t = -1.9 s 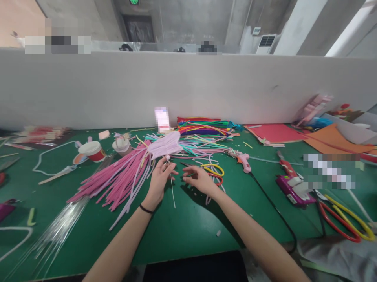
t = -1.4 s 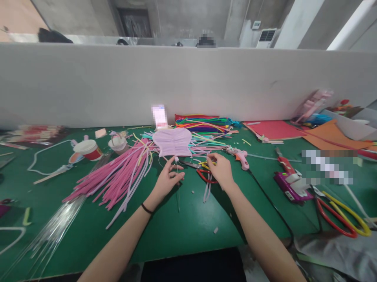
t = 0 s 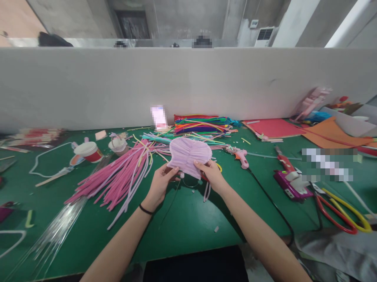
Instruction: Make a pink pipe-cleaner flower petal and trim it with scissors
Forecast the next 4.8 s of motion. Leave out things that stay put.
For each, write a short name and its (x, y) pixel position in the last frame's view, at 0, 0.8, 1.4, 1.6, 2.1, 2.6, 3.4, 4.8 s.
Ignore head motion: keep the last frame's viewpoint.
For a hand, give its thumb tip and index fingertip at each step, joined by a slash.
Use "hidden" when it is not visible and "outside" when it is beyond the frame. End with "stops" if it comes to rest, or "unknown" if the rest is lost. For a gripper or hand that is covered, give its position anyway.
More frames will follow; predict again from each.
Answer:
light pink pipe-cleaner petal on a wire stem: (190, 156) (186, 161) (183, 165) (184, 165) (185, 167) (185, 167) (185, 169) (186, 166)
single light pink pipe cleaner: hidden hidden hidden hidden hidden hidden (182, 166) (222, 163)
left hand: (180, 169)/(180, 165) (180, 170)/(179, 164) (182, 172)/(180, 166) (172, 166)/(174, 169) (151, 165)/(146, 161) (141, 166)/(137, 166) (180, 172)/(183, 169) (185, 185)/(188, 181)
right hand: (194, 162)/(193, 161) (192, 165)/(192, 166) (192, 163)/(190, 168) (193, 163)/(193, 165) (193, 166)/(194, 159) (195, 165)/(200, 153) (199, 158)/(196, 162) (234, 146)/(230, 154)

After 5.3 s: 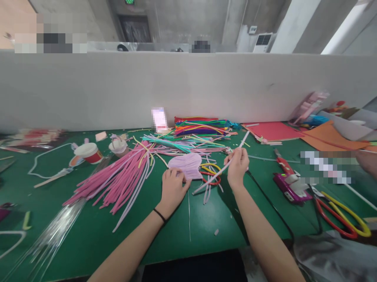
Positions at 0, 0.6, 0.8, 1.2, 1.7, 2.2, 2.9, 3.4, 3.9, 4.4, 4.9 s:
single light pink pipe cleaner: (226, 167) (224, 161) (222, 160) (223, 160) (213, 172) (210, 175) (211, 171) (214, 164) (218, 164) (209, 171) (203, 170)
left hand: (189, 180)/(185, 183) (181, 181)/(180, 183) (181, 181)/(180, 182) (181, 182)/(180, 182) (181, 182)/(180, 182) (180, 179)/(180, 181) (180, 182)/(181, 182) (180, 181)/(181, 181) (181, 180)/(184, 178) (181, 179)/(184, 178) (176, 177)/(177, 178)
right hand: (240, 147)/(235, 155) (234, 149)/(230, 155) (230, 151)/(225, 157) (232, 153)/(227, 159) (217, 156)/(215, 160) (211, 157)/(209, 158) (214, 155)/(213, 155) (225, 150)/(225, 152) (225, 158)/(226, 158) (209, 161)/(209, 160) (207, 158)/(203, 160)

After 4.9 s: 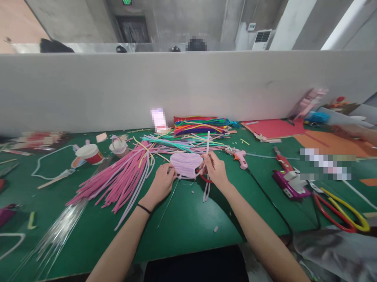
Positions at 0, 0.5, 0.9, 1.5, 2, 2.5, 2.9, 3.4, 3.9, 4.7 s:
single light pink pipe cleaner: (202, 169) (194, 174) (190, 175) (187, 186) (185, 185) (185, 173) (185, 166) (175, 167) (168, 163) (163, 166)
left hand: (175, 176)/(176, 177) (172, 170)/(172, 165) (173, 170)/(172, 168) (165, 172)/(161, 176) (165, 167)/(162, 167) (171, 170)/(171, 170) (172, 171)/(174, 172) (178, 173)/(179, 173) (179, 173)/(178, 167) (176, 171)/(171, 169)
right hand: (205, 157)/(201, 159) (192, 167)/(190, 172) (191, 175)/(186, 174) (191, 187)/(183, 189) (185, 194)/(184, 189) (185, 175)/(185, 177) (184, 172)/(182, 172) (181, 170)/(181, 165) (179, 170)/(179, 171) (180, 172)/(174, 165)

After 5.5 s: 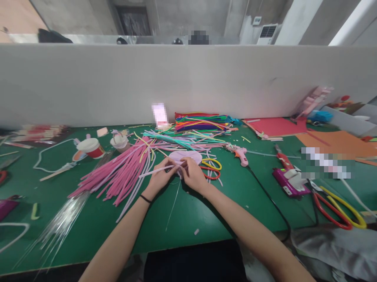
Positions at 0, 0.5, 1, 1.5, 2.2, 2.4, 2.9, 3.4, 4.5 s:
light pink pipe-cleaner petal on a wire stem: (184, 161) (185, 161) (184, 163) (183, 160) (183, 160) (183, 160) (183, 158) (183, 156) (182, 153)
single light pink pipe cleaner: (164, 168) (163, 166) (161, 168) (157, 166) (158, 165) (157, 164) (160, 158) (159, 155) (159, 152)
left hand: (179, 167)/(176, 167) (178, 167)/(174, 167) (173, 168)/(169, 168) (166, 166)/(160, 168) (165, 167)/(159, 168) (166, 164)/(162, 163) (179, 169)/(175, 160) (179, 168)/(175, 166) (176, 166)/(175, 166)
right hand: (182, 169)/(179, 162) (181, 170)/(180, 161) (189, 165)/(186, 166) (195, 168)/(190, 169) (197, 170)/(191, 172) (193, 170)/(191, 168) (185, 177)/(186, 178) (183, 175)/(180, 173) (181, 174)/(178, 173)

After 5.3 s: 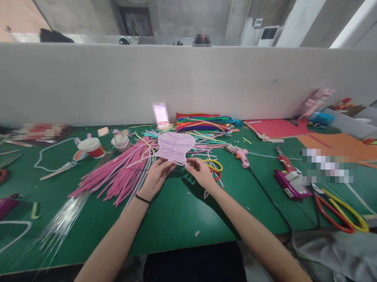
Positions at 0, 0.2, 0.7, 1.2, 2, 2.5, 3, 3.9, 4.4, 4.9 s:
light pink pipe-cleaner petal on a wire stem: (176, 147) (175, 147) (175, 146) (174, 147) (174, 147) (173, 146) (173, 146) (173, 165) stops
single light pink pipe cleaner: (155, 155) (154, 155) (152, 159) (151, 160) (153, 161) (153, 165) (152, 166) (157, 187) stops
left hand: (173, 163)/(171, 158) (173, 162)/(170, 159) (173, 161)/(169, 160) (173, 161)/(170, 160) (175, 162)/(173, 159) (179, 163)/(176, 160) (178, 162)/(175, 159) (186, 194)/(187, 176) (188, 183)/(193, 174) (191, 188)/(193, 176)
right hand: (186, 166)/(186, 162) (186, 167)/(185, 165) (188, 166)/(188, 167) (186, 165)/(189, 167) (185, 167)/(187, 168) (188, 164)/(189, 167) (189, 163)/(190, 167) (193, 178)/(192, 180) (196, 175)/(195, 176) (197, 173)/(194, 172)

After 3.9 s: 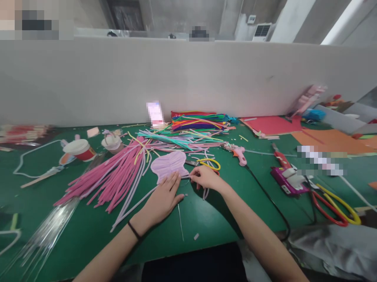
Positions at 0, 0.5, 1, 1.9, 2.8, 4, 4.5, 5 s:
left hand: (184, 196)/(184, 177) (186, 185)/(190, 175) (189, 190)/(190, 177) (185, 190)/(187, 177) (166, 182)/(168, 184) (166, 183)/(171, 181) (165, 175)/(169, 168) (154, 165)/(149, 160)
right hand: (190, 179)/(190, 181) (193, 176)/(193, 177) (195, 174)/(192, 173) (193, 182)/(188, 178) (182, 179)/(180, 181) (176, 178)/(176, 179) (175, 176)/(175, 174) (173, 186)/(180, 184)

